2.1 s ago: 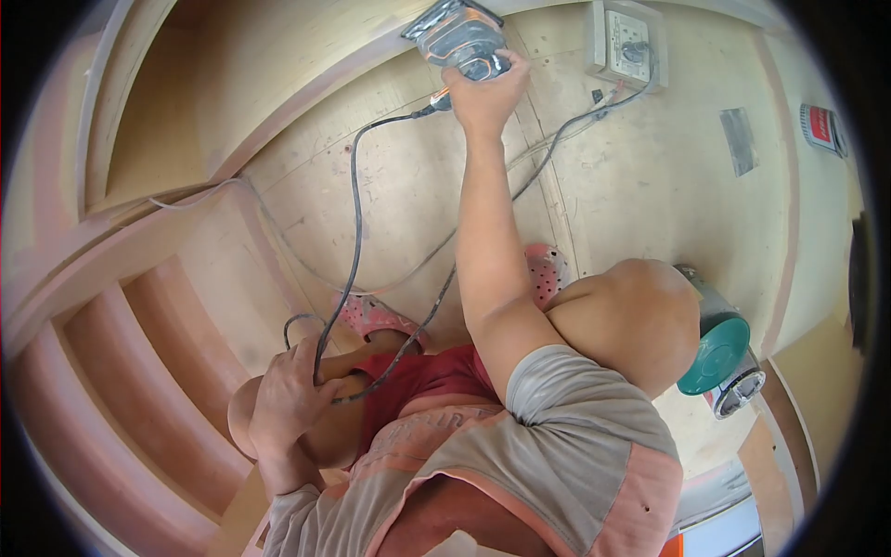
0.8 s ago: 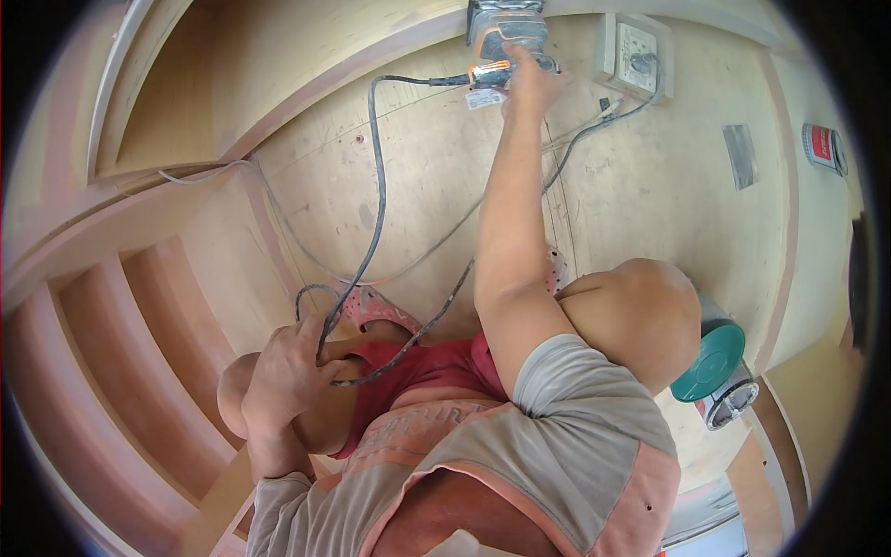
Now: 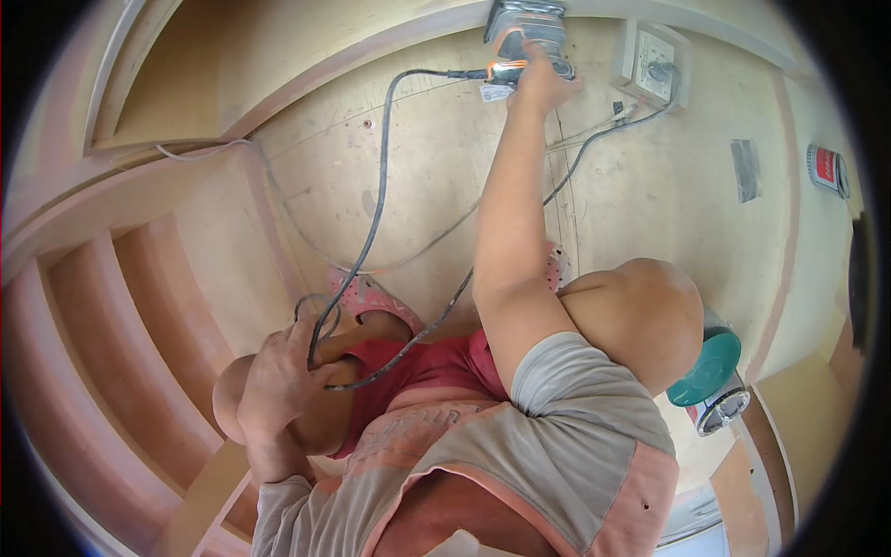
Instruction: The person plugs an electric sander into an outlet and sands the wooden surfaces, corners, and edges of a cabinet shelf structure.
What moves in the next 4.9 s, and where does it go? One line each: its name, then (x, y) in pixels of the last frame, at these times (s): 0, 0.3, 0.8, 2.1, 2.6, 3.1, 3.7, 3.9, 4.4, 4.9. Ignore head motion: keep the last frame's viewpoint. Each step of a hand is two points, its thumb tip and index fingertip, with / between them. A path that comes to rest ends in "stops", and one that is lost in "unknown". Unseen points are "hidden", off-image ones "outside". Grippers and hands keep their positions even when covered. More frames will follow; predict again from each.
orange and grey corded electric sander: (526, 36) (500, 40) (421, 56) (501, 45) (530, 40) (463, 56) (511, 46) (468, 59) (517, 48) (451, 62)
left hand: (331, 371)/(318, 324) (328, 366)/(317, 319) (336, 367)/(323, 320) (349, 368)/(338, 317) (352, 366)/(338, 318) (347, 362)/(335, 313) (346, 364)/(334, 313) (348, 365)/(335, 314) (350, 358)/(338, 303) (357, 226)/(378, 157)
right hand: (525, 44)/(565, 65) (531, 51)/(514, 52) (433, 55)/(427, 66) (522, 45)/(504, 53) (567, 51)/(547, 47) (490, 60)/(478, 65) (538, 54)/(523, 54) (492, 63)/(484, 63) (542, 54)/(536, 54) (477, 61)/(463, 63)

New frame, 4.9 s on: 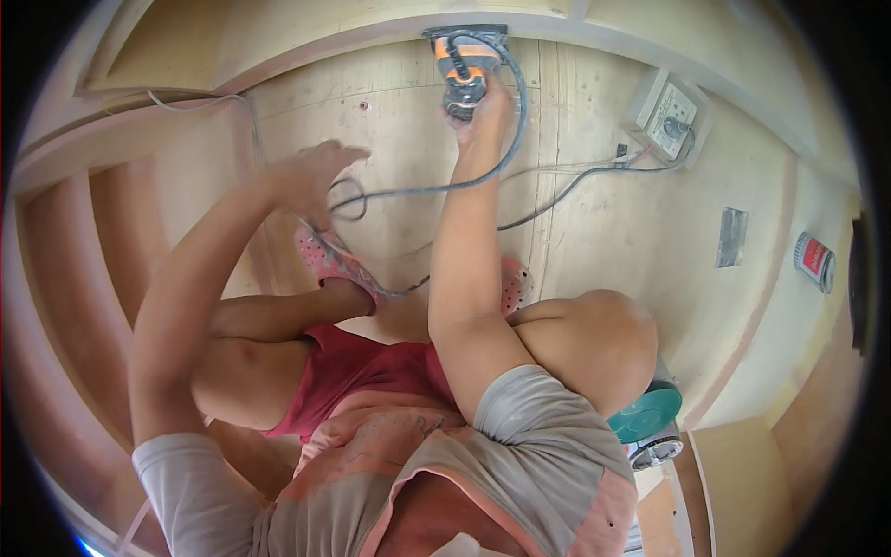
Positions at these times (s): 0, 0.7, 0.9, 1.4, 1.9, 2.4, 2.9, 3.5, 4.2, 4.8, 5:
orange and grey corded electric sander: (466, 65) (383, 57) (336, 69) (450, 53) (433, 48) (429, 49) (382, 52) (403, 47) (436, 48) (448, 59) (400, 63)
left hand: (331, 219)/(367, 151) (363, 68)/(401, 75) (309, 79)/(344, 72) (418, 56)/(451, 59) (400, 53)/(433, 55) (393, 58)/(431, 55) (380, 64)/(368, 81) (433, 62)/(376, 78) (448, 62)/(421, 82) (451, 72)/(415, 87) (399, 71)/(378, 92)
right hand: (494, 71)/(478, 69) (398, 65)/(394, 71) (330, 80)/(343, 85) (408, 213)/(438, 201) (437, 186)/(453, 156) (386, 238)/(396, 219) (361, 209)/(381, 194) (374, 207)/(402, 186) (382, 236)/(402, 217) (382, 232)/(407, 202) (360, 228)/(377, 199)

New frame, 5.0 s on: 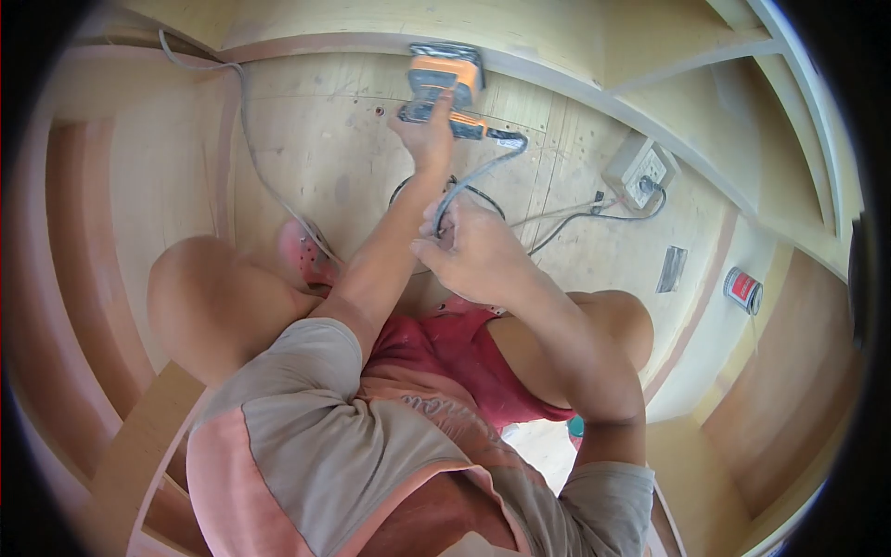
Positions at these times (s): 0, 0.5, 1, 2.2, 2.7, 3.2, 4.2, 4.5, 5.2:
orange and grey corded electric sander: (444, 84) (386, 67) (407, 64) (421, 81) (441, 78) (335, 67) (309, 63) (337, 58) (359, 65)
left hand: (448, 93)/(407, 105) (378, 73)/(351, 94) (424, 84)/(363, 84) (431, 97)/(388, 103) (409, 88)/(434, 86) (295, 97)/(327, 78) (267, 96)/(295, 76) (300, 79)/(314, 72) (320, 94)/(346, 76)
right hand: (423, 247)/(437, 220) (392, 263)/(404, 238) (409, 248)/(424, 217) (405, 278)/(422, 236) (400, 273)/(412, 242) (374, 269)/(382, 230) (363, 258)/(370, 213) (369, 262)/(378, 224) (365, 258)/(376, 223)

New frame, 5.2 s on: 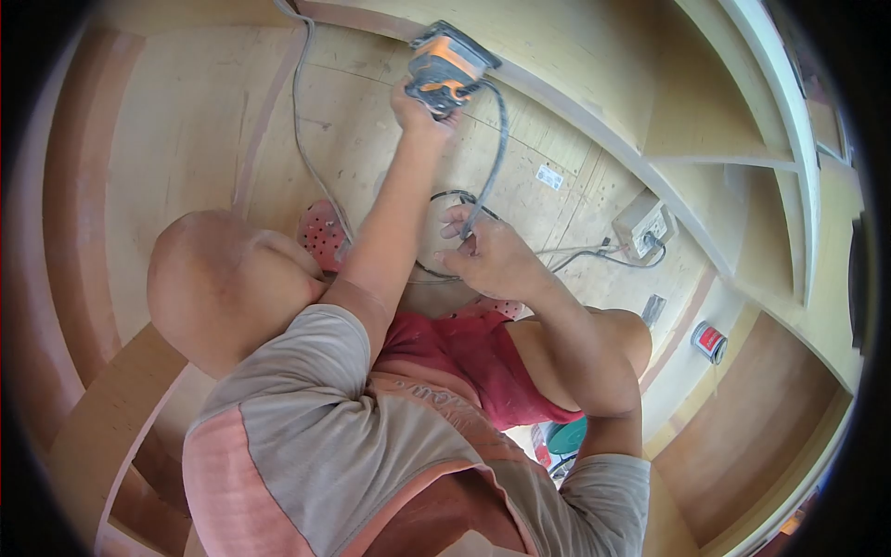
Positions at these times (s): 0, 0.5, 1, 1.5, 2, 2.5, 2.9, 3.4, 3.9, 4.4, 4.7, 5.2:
orange and grey corded electric sander: (448, 67) (505, 95) (484, 83) (534, 114) (502, 101) (523, 97) (521, 104) (566, 128) (500, 105) (512, 104) (555, 125) (528, 116)
left hand: (401, 81)/(430, 72) (468, 99)/(495, 97) (460, 81)/(472, 88) (518, 86)/(495, 58) (436, 195)/(437, 112) (357, 234)/(379, 161) (341, 241)/(367, 164) (318, 246)/(337, 165) (321, 241)/(345, 156) (329, 233)/(345, 153) (314, 240)/(338, 159) (333, 240)/(356, 155)
right hand: (441, 258)/(449, 225) (549, 185)/(557, 174) (506, 120)/(492, 107) (528, 127)/(532, 127) (482, 111)/(505, 109) (502, 107)/(528, 111) (511, 118)/(525, 119) (571, 147)/(564, 142) (481, 117)/(501, 124) (488, 114)/(519, 129) (536, 136)/(559, 152) (505, 123)/(533, 139)

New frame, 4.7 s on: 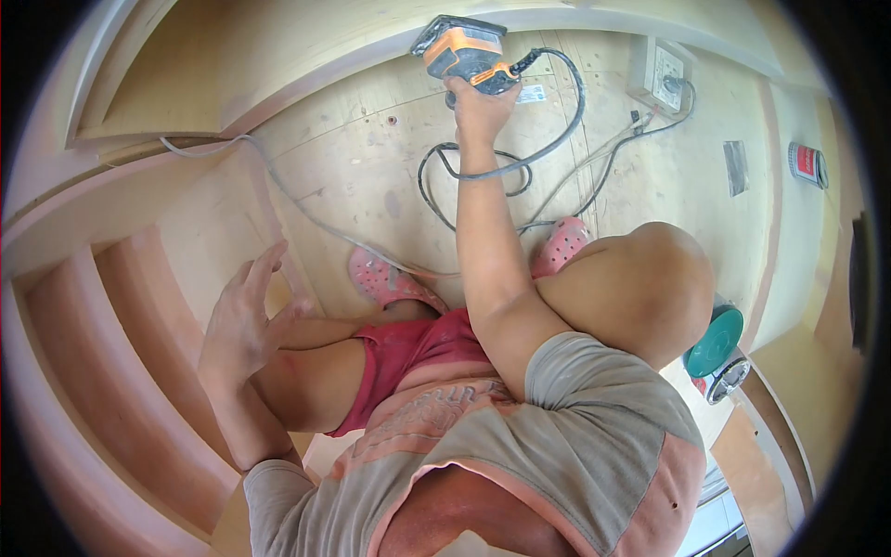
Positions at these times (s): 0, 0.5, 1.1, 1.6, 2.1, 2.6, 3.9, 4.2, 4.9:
orange and grey corded electric sander: (464, 53) (435, 67) (485, 54) (460, 58) (492, 50) (520, 45) (514, 49) (457, 61) (497, 56)
left hand: (298, 305)/(277, 243) (304, 299)/(279, 235) (312, 287)/(292, 222) (326, 278)/(306, 210) (335, 268)/(319, 200) (352, 251)/(341, 182) (385, 240)/(387, 176) (366, 265)/(364, 203) (342, 307)/(327, 245)
right hand: (453, 78)/(496, 70) (419, 91)/(463, 79) (471, 76)/(508, 71) (443, 84)/(483, 78) (476, 73)/(512, 69) (506, 69)/(545, 65) (512, 67)/(539, 64) (457, 77)/(465, 72) (499, 69)/(499, 69)

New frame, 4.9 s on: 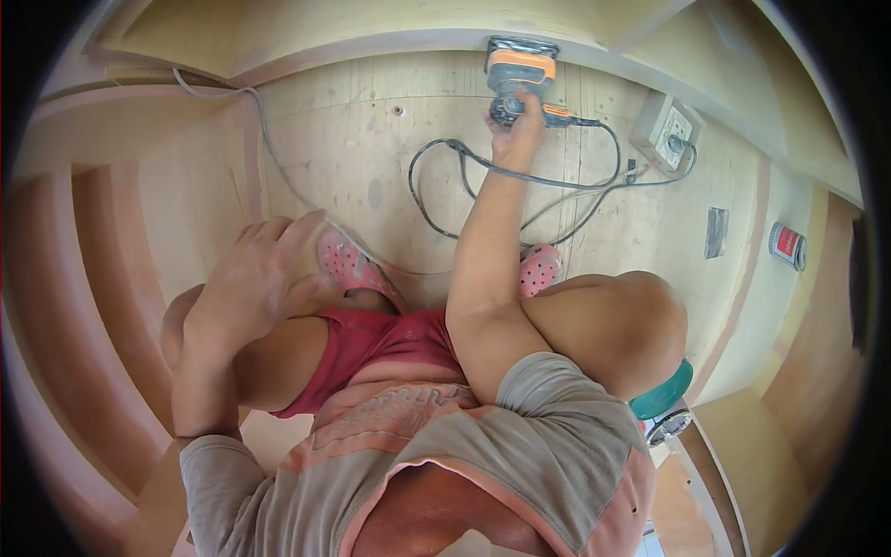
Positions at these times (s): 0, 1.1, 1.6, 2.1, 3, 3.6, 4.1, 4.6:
orange and grey corded electric sander: (521, 77) (434, 65) (511, 68) (462, 68) (444, 63) (360, 69) (393, 76) (385, 83)
left hand: (315, 283)/(315, 217) (282, 305)/(270, 239) (278, 287)/(271, 216) (287, 279)/(281, 208) (398, 207)/(380, 167) (346, 87)/(379, 86) (382, 89)/(410, 88) (371, 85)/(389, 80)
right hand: (519, 89)/(518, 89) (430, 83)/(461, 87) (494, 90)/(545, 90) (443, 90)/(486, 84) (459, 78)/(452, 72) (366, 87)/(382, 86) (505, 113)/(529, 84) (170, 471)/(143, 385)

